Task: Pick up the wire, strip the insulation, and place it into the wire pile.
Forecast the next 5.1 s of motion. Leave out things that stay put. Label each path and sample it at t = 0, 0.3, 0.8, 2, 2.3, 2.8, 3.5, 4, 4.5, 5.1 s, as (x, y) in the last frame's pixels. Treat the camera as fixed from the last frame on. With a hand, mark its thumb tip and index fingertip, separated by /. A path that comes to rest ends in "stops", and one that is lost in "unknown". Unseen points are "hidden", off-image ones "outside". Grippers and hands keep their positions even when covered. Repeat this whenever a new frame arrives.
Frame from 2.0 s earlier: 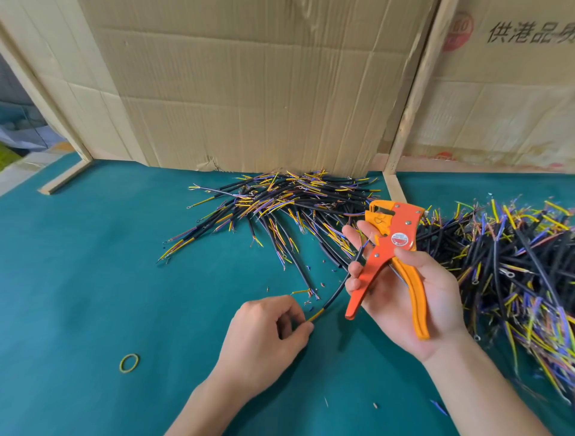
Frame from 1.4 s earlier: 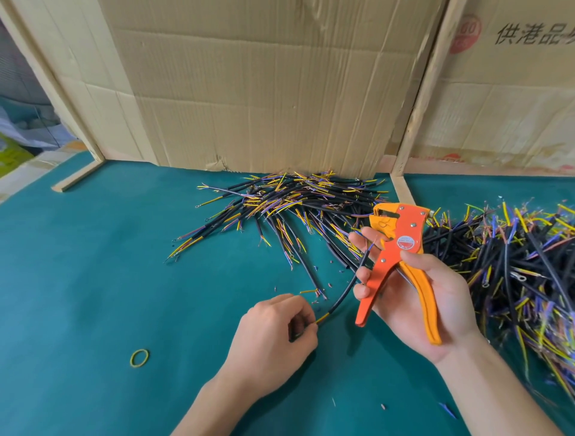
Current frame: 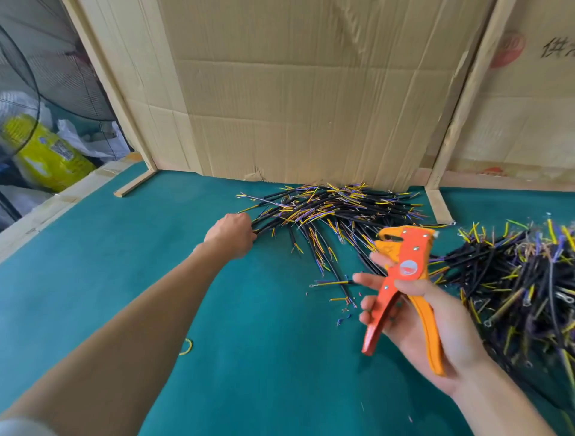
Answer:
orange wire stripper: (404, 279) (386, 289) (406, 280) (378, 302) (378, 303) (389, 297) (372, 304) (374, 305) (377, 305) (397, 291)
black wire with colored ends: (259, 227) (279, 254) (344, 301) (307, 297) (300, 289) (300, 289) (295, 287) (301, 289) stops
left hand: (251, 233)/(241, 236) (282, 248)/(283, 250) (347, 309)/(355, 293) (321, 276)/(327, 266) (318, 275)/(329, 266) (320, 275)/(331, 267) (315, 272)/(324, 265) (318, 278)/(328, 268) (321, 278)/(330, 270) (318, 274)/(313, 266)
right hand: (393, 287)/(369, 259) (372, 298)/(349, 275) (392, 290)/(369, 261) (354, 304)/(336, 296) (356, 325)/(336, 303) (359, 302)/(341, 299) (350, 329)/(338, 309) (347, 317)/(338, 312) (345, 311)/(359, 323) (371, 301)/(365, 291)

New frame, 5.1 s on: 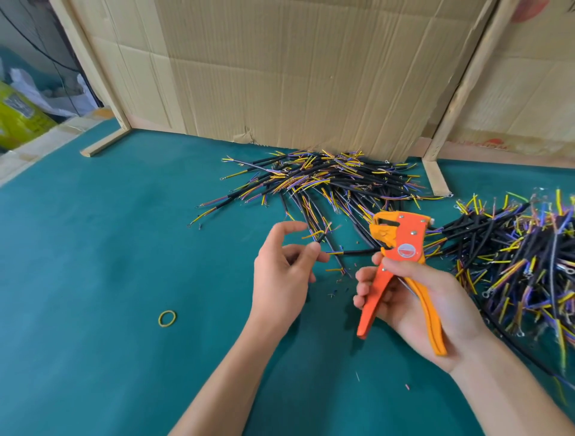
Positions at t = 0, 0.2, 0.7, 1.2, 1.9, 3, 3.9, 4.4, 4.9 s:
orange wire stripper: (402, 261) (396, 262) (396, 275) (417, 244) (375, 255) (407, 244) (385, 256) (375, 269) (378, 269)
black wire with colored ends: (295, 257) (297, 252) (440, 173) hidden hidden hidden hidden hidden hidden
black wire with colored ends: hidden hidden hidden (223, 201) (280, 272) (348, 293) (300, 289) (295, 287) (295, 289)
left hand: (314, 243)/(308, 235) (311, 245)/(312, 247) (438, 185)/(458, 168) (209, 209)/(196, 205) (283, 295)/(288, 297) (315, 271)/(326, 272) (325, 243)/(328, 243) (322, 238)/(325, 240) (320, 241)/(327, 240)
right hand: (374, 270)/(365, 261) (381, 272)/(358, 259) (378, 276)/(368, 273) (430, 225)/(379, 228) (362, 280)/(336, 241) (402, 263)/(360, 234) (367, 272)/(342, 246) (352, 289)/(332, 274) (354, 284)/(332, 277)

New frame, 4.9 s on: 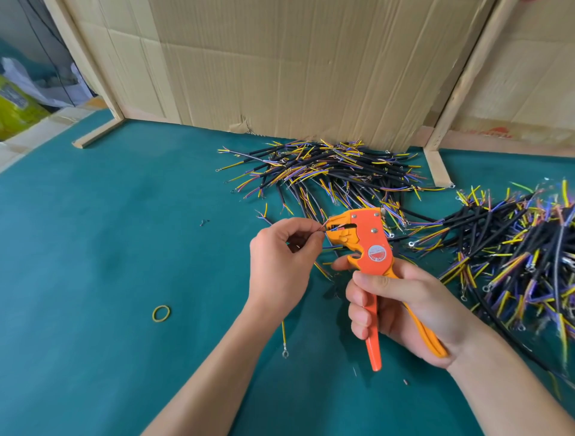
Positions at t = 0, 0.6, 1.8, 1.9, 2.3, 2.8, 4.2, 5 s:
orange wire stripper: (376, 263) (377, 263) (372, 263) (373, 262) (376, 263) (372, 264) (358, 268) (388, 290)
black wire with colored ends: (291, 283) (291, 283) (296, 249) (297, 248) (296, 248) (295, 248) (297, 284) (419, 211)
left hand: (317, 234)/(324, 233) (318, 236)/(327, 234) (309, 234)/(322, 228) (308, 235)/(322, 228) (307, 235)/(321, 228) (307, 234)/(321, 227) (346, 232)/(316, 223) (425, 158)/(437, 141)
right hand: (351, 279)/(329, 272) (351, 279)/(329, 272) (347, 288)/(326, 273) (344, 288)/(326, 273) (347, 283)/(332, 275) (347, 291)/(332, 277) (331, 294)/(320, 274) (361, 282)/(350, 279)

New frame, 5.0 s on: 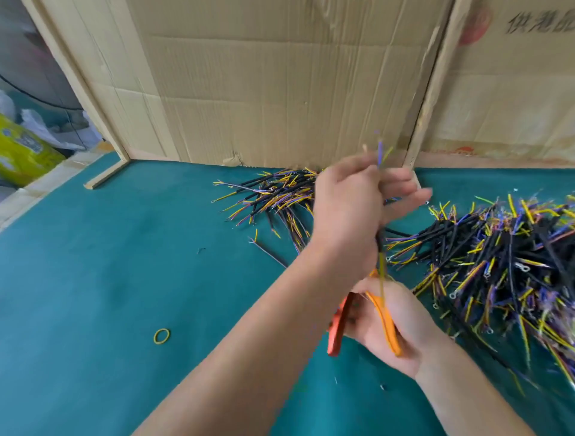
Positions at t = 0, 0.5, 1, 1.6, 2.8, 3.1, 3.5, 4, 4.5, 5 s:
orange wire stripper: (359, 301) (375, 269) (373, 267) (358, 265) (350, 266) (344, 268) (332, 280) (301, 305) (351, 265) (350, 272)
black wire with colored ends: (274, 257) (274, 257) (273, 265) (281, 272) (258, 293) (254, 289) (226, 278) (221, 285) (228, 274) (245, 271)
left hand: (379, 184)/(389, 169) (289, 217)/(278, 215) (260, 247)/(262, 260) (306, 285)/(317, 262) (310, 279)/(316, 253) (303, 266)/(308, 249) (247, 243)/(254, 245) (234, 248)/(244, 249) (275, 244)/(279, 228) (291, 253)/(301, 253)
right hand: (335, 295)/(326, 293) (356, 276)/(336, 266) (352, 275)/(333, 264) (338, 285)/(320, 262) (338, 280)/(311, 258) (333, 280)/(302, 259) (316, 302)/(291, 280) (286, 333)/(264, 313) (339, 283)/(316, 261) (335, 286)/(311, 272)

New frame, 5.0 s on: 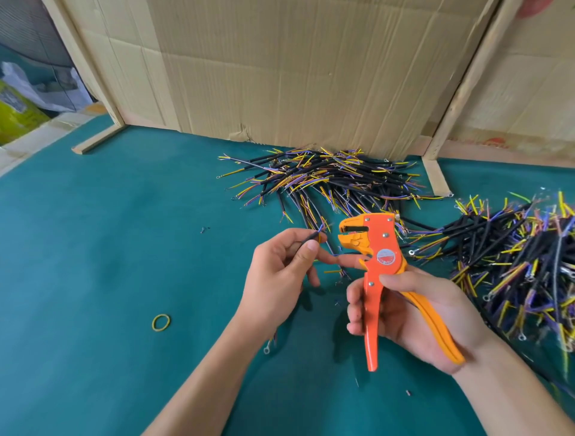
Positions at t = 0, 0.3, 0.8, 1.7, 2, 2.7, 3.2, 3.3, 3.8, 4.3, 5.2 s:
orange wire stripper: (385, 267) (378, 274) (379, 277) (382, 272) (370, 276) (376, 281) (378, 275) (375, 274) (383, 270) (382, 279) (388, 287)
black wire with colored ends: (292, 265) (292, 261) (294, 262) (286, 259) (311, 243) (316, 252) (315, 249) (314, 248) (289, 272) (292, 285) (276, 300)
left hand: (311, 241)/(322, 241) (311, 242)/(324, 245) (313, 247)/(326, 255) (302, 239)/(306, 246) (306, 243)/(307, 242) (310, 256)/(309, 257) (312, 248)/(312, 250) (312, 247)/(312, 249) (311, 238)/(320, 257) (322, 249)/(326, 269) (319, 266)/(316, 286)
right hand: (372, 283)/(334, 263) (359, 298)/(329, 276) (358, 277)/(333, 293) (366, 290)/(347, 281) (354, 291)/(332, 287) (354, 290)/(342, 294) (347, 282)/(342, 290) (352, 273)/(342, 284) (368, 283)/(344, 277) (365, 303)/(341, 292) (365, 307)/(352, 299)

